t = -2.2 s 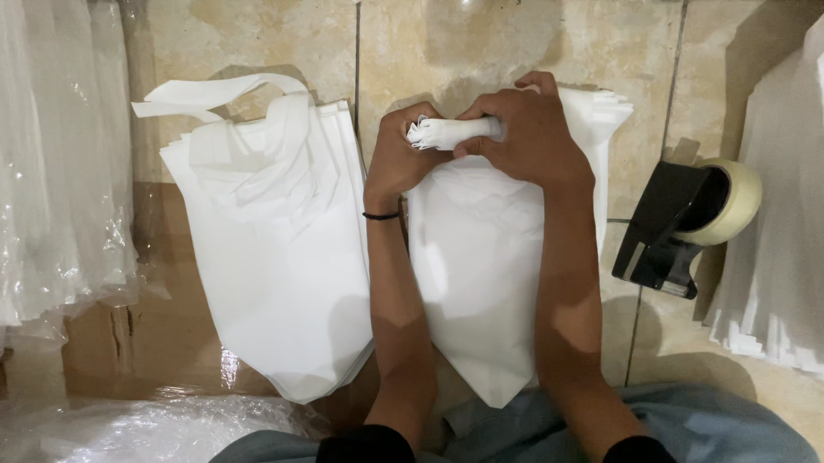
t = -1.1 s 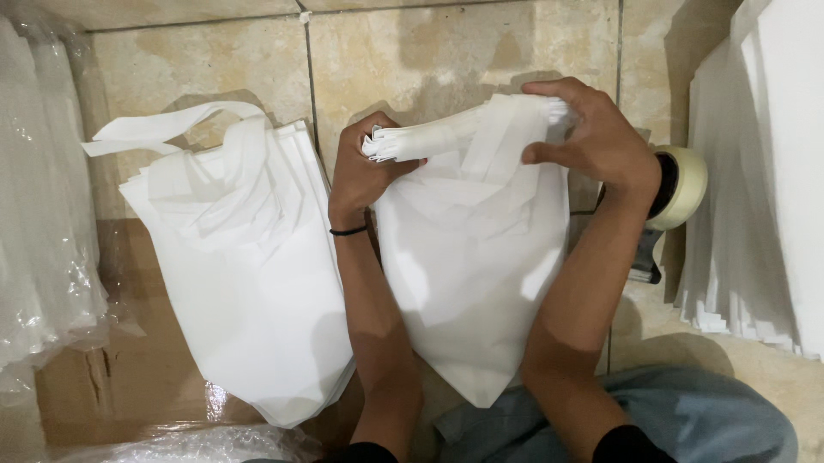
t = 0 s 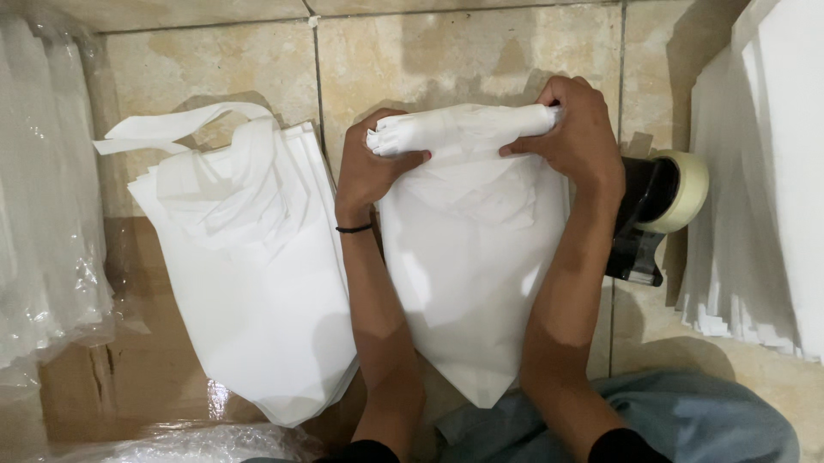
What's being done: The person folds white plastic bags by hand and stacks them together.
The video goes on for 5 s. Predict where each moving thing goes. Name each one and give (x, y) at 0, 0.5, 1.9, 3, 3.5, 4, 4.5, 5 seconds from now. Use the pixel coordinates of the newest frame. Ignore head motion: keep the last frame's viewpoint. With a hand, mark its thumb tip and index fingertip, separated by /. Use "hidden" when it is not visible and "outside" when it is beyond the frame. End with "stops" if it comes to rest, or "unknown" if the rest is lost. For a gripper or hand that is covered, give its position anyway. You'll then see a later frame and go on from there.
stack of white bags: (471, 251) (473, 252) (488, 243) stops
stack of white bags with loose handles: (249, 268) (249, 268) (249, 268) (273, 282) (257, 298) (248, 314) (263, 302) (281, 287)
left hand: (431, 155)/(415, 125) (429, 164)/(421, 143) (266, 273)/(216, 224) (256, 228)/(246, 228) (160, 239)/(127, 231) (158, 270)/(134, 246) (208, 242)/(161, 234) (211, 240)/(168, 238)
right hand: (501, 154)/(546, 119) (505, 158)/(555, 122) (291, 223)/(284, 181) (257, 259)/(242, 223) (231, 282)/(217, 243) (246, 275)/(231, 256) (237, 274)/(233, 263) (263, 189)/(272, 146)

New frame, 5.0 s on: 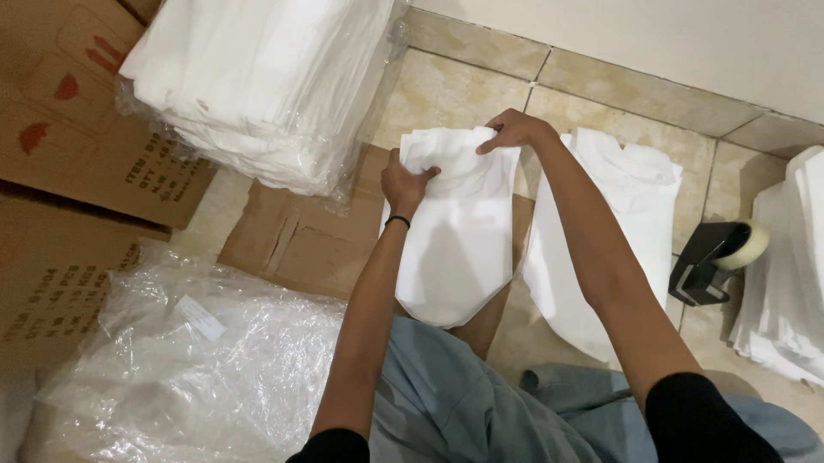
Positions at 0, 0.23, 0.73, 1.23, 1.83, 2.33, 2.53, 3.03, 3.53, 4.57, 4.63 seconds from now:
stack of white bags with loose handles: (455, 223) (456, 226) (516, 262) (808, 117) (650, 211) (640, 230) (644, 239) (650, 250) (643, 248) (645, 241) (646, 241)
left hand: (439, 169)/(408, 159) (441, 172)/(409, 159) (511, 215)/(466, 149) (723, 71)/outside (562, 260)/(579, 244) (568, 313)/(571, 281) (563, 317)/(570, 286) (555, 333)/(553, 251) (543, 321)/(542, 250) (535, 300)/(549, 245) (532, 298)/(549, 246)
right hand: (479, 155)/(486, 137) (483, 173)/(483, 149) (575, 225)/(568, 201) outside (660, 279)/(657, 270) (632, 314)/(646, 295) (624, 357)/(654, 311) (660, 378)/(718, 312) (654, 364)/(706, 304) (669, 350)/(717, 300) (669, 347)/(713, 299)

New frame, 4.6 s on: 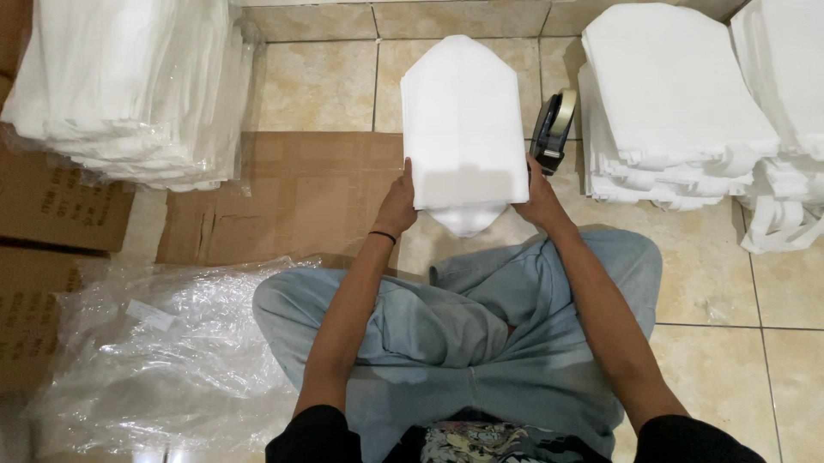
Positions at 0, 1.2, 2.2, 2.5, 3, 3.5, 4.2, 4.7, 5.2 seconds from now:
left hand: (415, 210)/(407, 160) (412, 220)/(402, 171) (418, 95)/(403, 82) (417, 97)/(402, 86) (414, 104)/(399, 95) (412, 102)/(394, 93) (421, 118)/(398, 108) stops
right hand: (504, 201)/(525, 152) (511, 216)/(533, 160) (505, 86)/(512, 81) (507, 89)/(515, 81) (508, 99)/(511, 89) (505, 100)/(513, 87) (495, 96)/(511, 104) (500, 97)/(514, 104) (491, 95)/(511, 99)

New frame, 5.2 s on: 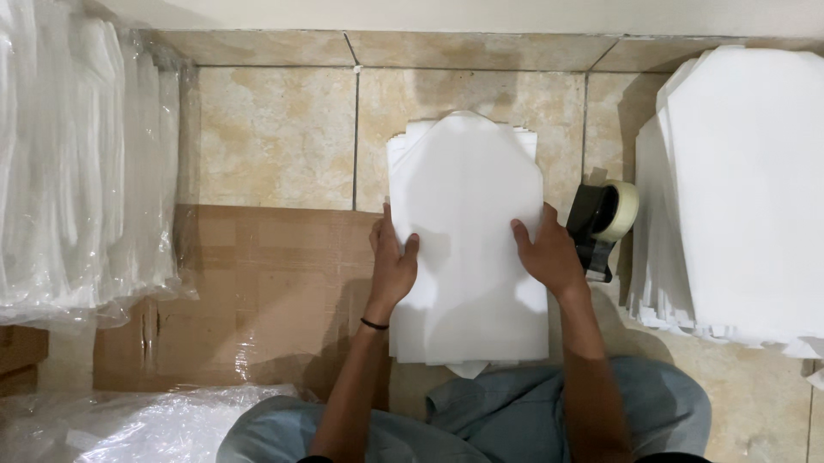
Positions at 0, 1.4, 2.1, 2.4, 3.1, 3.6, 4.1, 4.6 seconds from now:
stack of white bags with loose handles: (466, 242) (467, 205) (467, 219) (468, 219) (470, 190) (468, 215) (463, 217) (465, 222)
left hand: (414, 235)/(385, 205) (426, 254)/(380, 228) (405, 347)/(401, 285) (407, 349)/(397, 288) (418, 276)/(381, 251) (418, 308)/(406, 282) (410, 306)/(404, 283) (410, 312)/(385, 294)
right hand: (514, 217)/(540, 205) (510, 264)/(556, 235) (520, 381)/(541, 306) (524, 380)/(544, 307) (526, 299)/(565, 272) (520, 327)/(528, 294) (524, 313)/(527, 293) (529, 315)/(546, 291)

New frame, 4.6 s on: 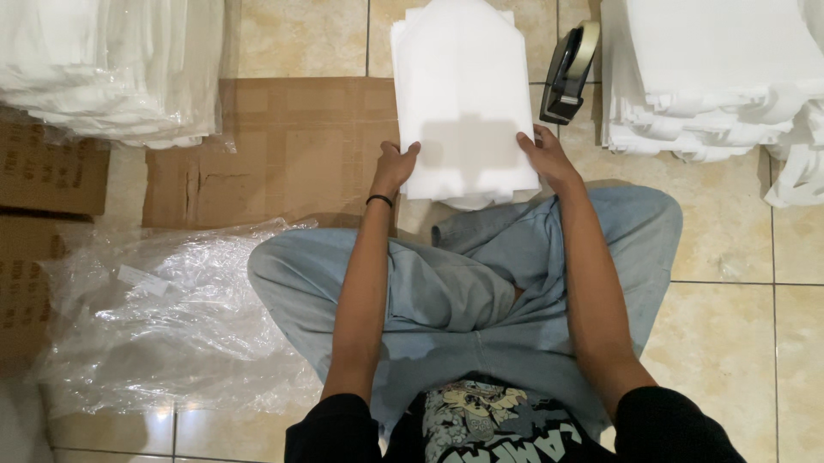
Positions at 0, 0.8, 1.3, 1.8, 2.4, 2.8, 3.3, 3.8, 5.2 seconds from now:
clear plastic bag: hidden hidden hidden hidden hidden hidden (185, 323) (168, 348) (139, 344)
left hand: (417, 143)/(395, 147) (413, 181)/(397, 166) (412, 205)/(409, 141) (451, 199)/(409, 131) (414, 149)/(385, 128) (240, 210)/(189, 194) (189, 362)/(153, 395) (123, 420)/(146, 420) (140, 426)/(119, 452)
right hand: (517, 132)/(532, 128) (517, 168)/(532, 158) (505, 210)/(509, 135) (482, 188)/(504, 135) (466, 156)/(477, 124) (302, 195)/(297, 149) (236, 277)/(208, 234) (231, 290)/(232, 252) (169, 291)/(163, 271)

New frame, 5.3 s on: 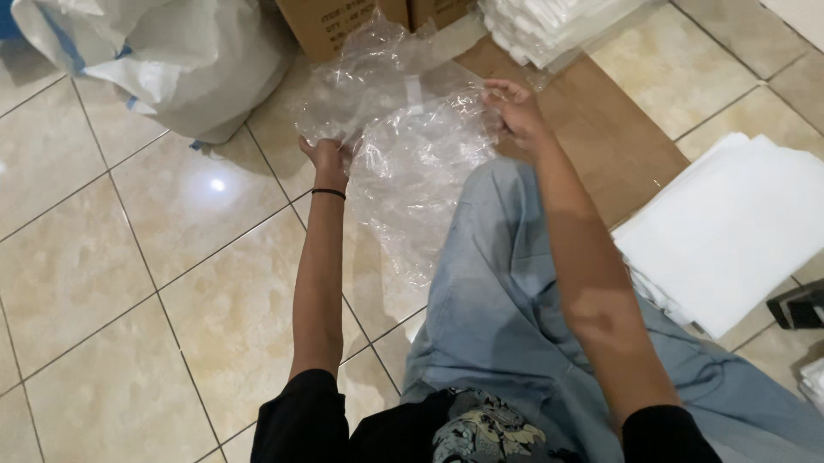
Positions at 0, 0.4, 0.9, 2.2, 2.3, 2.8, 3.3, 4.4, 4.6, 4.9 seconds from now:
clear plastic bag: (393, 100) (624, 133) (703, 206) (652, 162) (656, 164) (673, 161) (670, 164) (688, 174) (680, 170) (697, 165)
left hand: (343, 147)/(305, 135) (535, 81)/(541, 60) (664, 119)/(635, 92) (645, 193)/(669, 162) (642, 191)/(653, 165) (652, 198)/(662, 185) (755, 197)/(707, 195) (652, 239)/(679, 201) (629, 212)/(643, 201) (654, 172)/(655, 165)
right hand: (482, 98)/(485, 84) (770, 145)/(770, 135) (800, 274)/(816, 254) (696, 235)/(703, 223) (709, 240)/(717, 231) (732, 237)/(736, 236) (727, 229)/(731, 233) (768, 247)/(769, 243) (776, 252)/(779, 248) (774, 251)/(786, 249)

